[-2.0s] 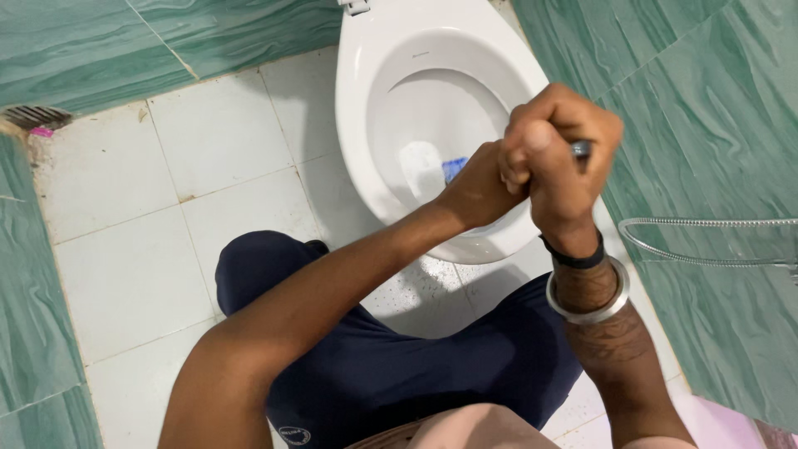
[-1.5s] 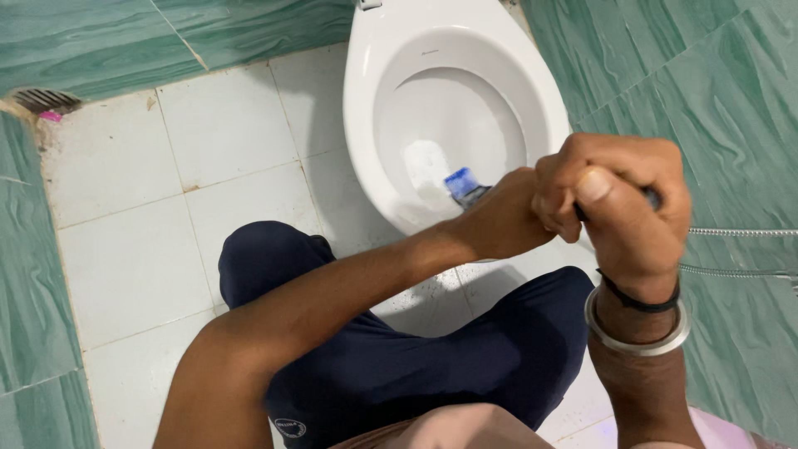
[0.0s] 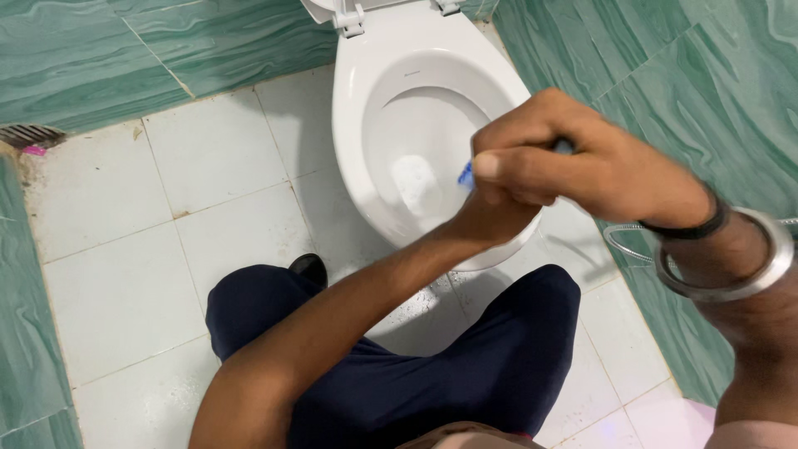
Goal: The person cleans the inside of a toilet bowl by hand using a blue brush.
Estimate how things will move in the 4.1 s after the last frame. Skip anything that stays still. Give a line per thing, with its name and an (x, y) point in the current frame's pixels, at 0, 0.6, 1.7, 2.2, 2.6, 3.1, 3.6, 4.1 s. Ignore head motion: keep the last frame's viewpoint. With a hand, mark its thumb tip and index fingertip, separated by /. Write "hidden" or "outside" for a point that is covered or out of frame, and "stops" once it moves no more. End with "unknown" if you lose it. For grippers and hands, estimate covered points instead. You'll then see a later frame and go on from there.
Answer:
toilet brush with blue bristles and black handle: (496, 171) (404, 70) (423, 53) (432, 34) (450, 50) (499, 102) (457, 131) (440, 144)
left hand: (552, 175)/(546, 187) (450, 58)/(441, 39) (447, 47)/(432, 40) (451, 40)/outside (456, 74)/(450, 32) (500, 116)/(500, 99) (497, 165)/(469, 151) (442, 153)/(435, 147)
right hand: (494, 161)/(522, 196) outside/(401, 10) outside outside outside (499, 9)/(520, 39) (600, 82)/(574, 116) (484, 71)/(478, 101)

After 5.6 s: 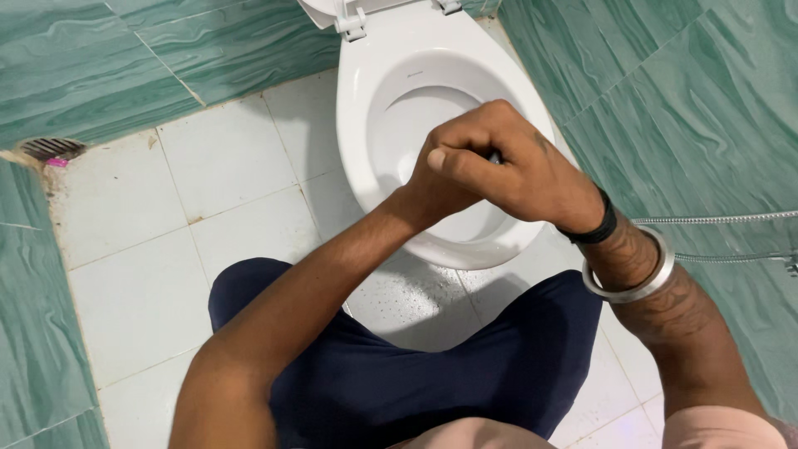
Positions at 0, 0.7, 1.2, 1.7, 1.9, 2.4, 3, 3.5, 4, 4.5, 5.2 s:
toilet brush with blue bristles and black handle: (459, 175) (466, 103) (480, 168) (473, 187) (466, 147) (463, 166) (465, 150) (434, 138) (505, 182) (505, 186) (473, 109)
left hand: (507, 155)/(494, 154) (507, 120)/(488, 91) (504, 171)/(489, 168) (490, 186)/(483, 187) (499, 163)/(486, 174) (489, 159)/(479, 152) (469, 154)/(459, 130) (452, 140)/(442, 144) (536, 185)/(518, 186) (528, 181)/(519, 179) (505, 121)/(483, 109)
right hand: (445, 162)/(483, 182) (584, 10)/(546, 65) (529, 69)/(523, 143) (453, 137)/(485, 172) (456, 146)/(481, 177) (473, 132)/(489, 156) (475, 89)/(472, 106) (436, 117)/(469, 129) (514, 169)/(529, 175) (472, 151)/(511, 187) (569, 12)/(542, 59)

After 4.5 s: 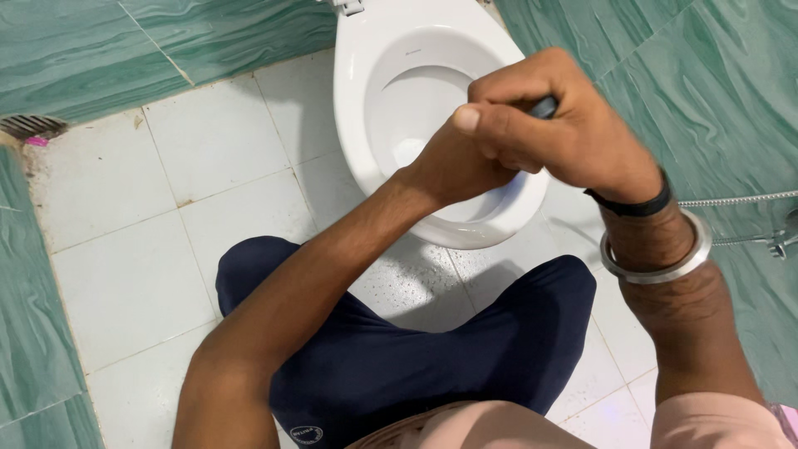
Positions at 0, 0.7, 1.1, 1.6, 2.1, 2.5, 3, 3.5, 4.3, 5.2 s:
toilet brush with blue bristles and black handle: (505, 156) (473, 79) (483, 107) (452, 72) (436, 109) (429, 105) (430, 94) (457, 86) (460, 84) (481, 103)
left hand: (526, 154)/(517, 152) (503, 94)/(482, 82) (490, 121)/(495, 67) (441, 67)/(439, 69) (443, 97)/(434, 94) (453, 87)/(440, 76) (428, 92)/(427, 86) (456, 90)/(450, 86) (467, 90)/(454, 86) (490, 111)/(500, 77)
right hand: (477, 113)/(514, 151) outside/(546, 22) outside/(554, 42) (442, 11)/(475, 25) (436, 51)/(451, 48) (448, 26)/(464, 22) (454, 39)/(455, 41) (520, 53)/(516, 51) (488, 66)/(492, 68) (509, 36)/(518, 40)

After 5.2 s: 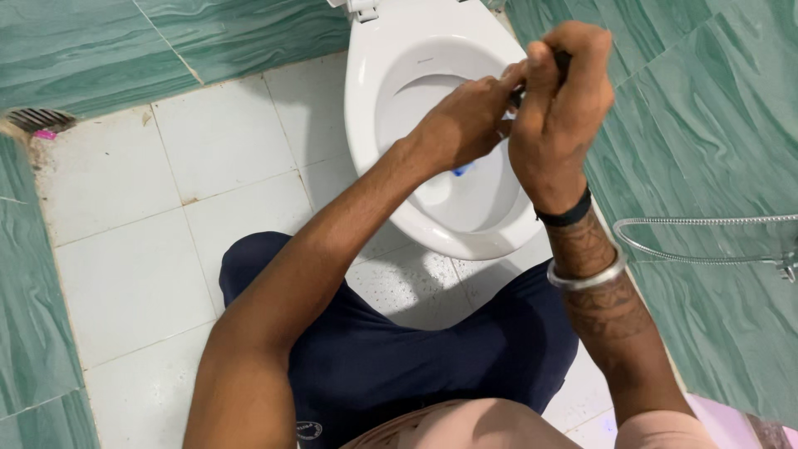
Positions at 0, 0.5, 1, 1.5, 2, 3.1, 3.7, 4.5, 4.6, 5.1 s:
toilet brush with blue bristles and black handle: (501, 117) (501, 143) (487, 160) (508, 182) (500, 173) (385, 97) (415, 134) (428, 107) (440, 111) (460, 96)
left hand: (508, 124)/(520, 91) (521, 143)/(519, 106) (504, 158)/(512, 131) (534, 179)/(528, 163) (514, 196)/(513, 170) (400, 130)/(390, 124) (426, 151)/(421, 142) (432, 97)/(429, 87) (441, 95)/(438, 87) (459, 69)/(463, 59)
right hand: (537, 54)/(546, 58) (535, 70)/(534, 70) (516, 100)/(515, 84) (541, 130)/(560, 107) (536, 135)/(545, 126) (359, 65)/(379, 53) (380, 98)/(402, 91) (422, 29)/(445, 49) (444, 21)/(457, 50) outside/(498, 18)

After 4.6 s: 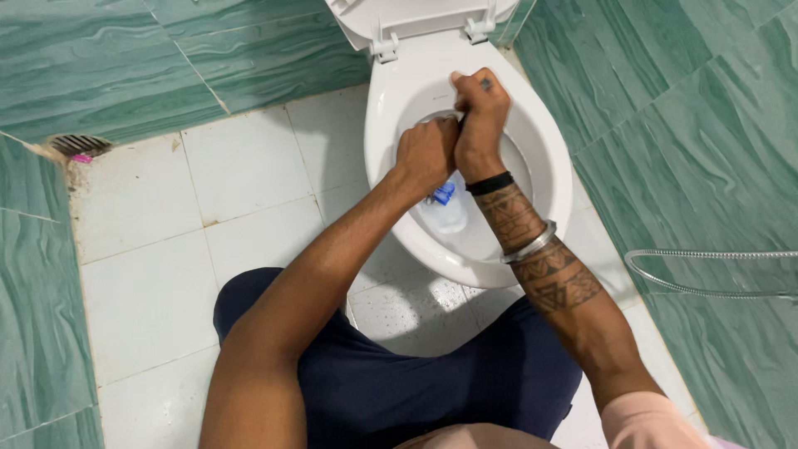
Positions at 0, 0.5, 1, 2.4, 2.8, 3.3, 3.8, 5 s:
toilet brush with blue bristles and black handle: (453, 150) (472, 138) (515, 146) (533, 196) (507, 199) (494, 201) (477, 185) (442, 147)
left hand: (454, 134)/(452, 127) (472, 113)/(475, 103) (523, 142)/(522, 103) (556, 190)/(548, 179) (539, 192)/(544, 172) (516, 207)/(506, 198) (481, 200)/(474, 187) (447, 155)/(440, 142)
right hand: (458, 72)/(470, 97) (505, 49)/(508, 72) (559, 75)/(557, 96) (567, 145)/(590, 159) (531, 143)/(568, 170) (513, 152)/(549, 185) (485, 135)/(498, 132) (452, 102)/(464, 111)

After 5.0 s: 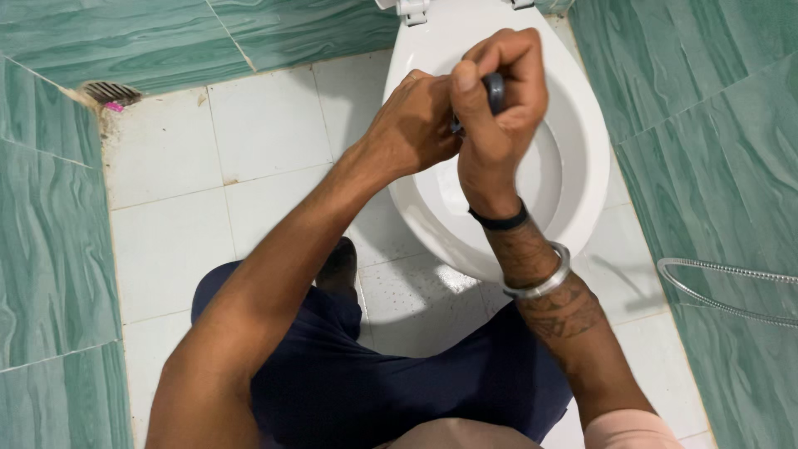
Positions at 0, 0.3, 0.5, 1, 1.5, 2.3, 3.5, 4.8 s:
toilet brush with blue bristles and black handle: (455, 128) (475, 117) (460, 115) (475, 147) (539, 132) (510, 156) (519, 108) (495, 109)
left hand: (463, 136)/(457, 121) (488, 121)/(484, 102) (471, 122)/(463, 117) (484, 155)/(475, 145) (542, 161)/(538, 146) (512, 150)/(504, 160) (537, 118)/(532, 85) (513, 119)/(502, 95)
right hand: (464, 78)/(480, 89) (516, 49)/(508, 71) (480, 35)/(477, 64) (476, 71)/(476, 117) (503, 165)/(533, 191) (504, 92)/(520, 130) (669, 2)/(619, 49) (548, 36)/(539, 94)

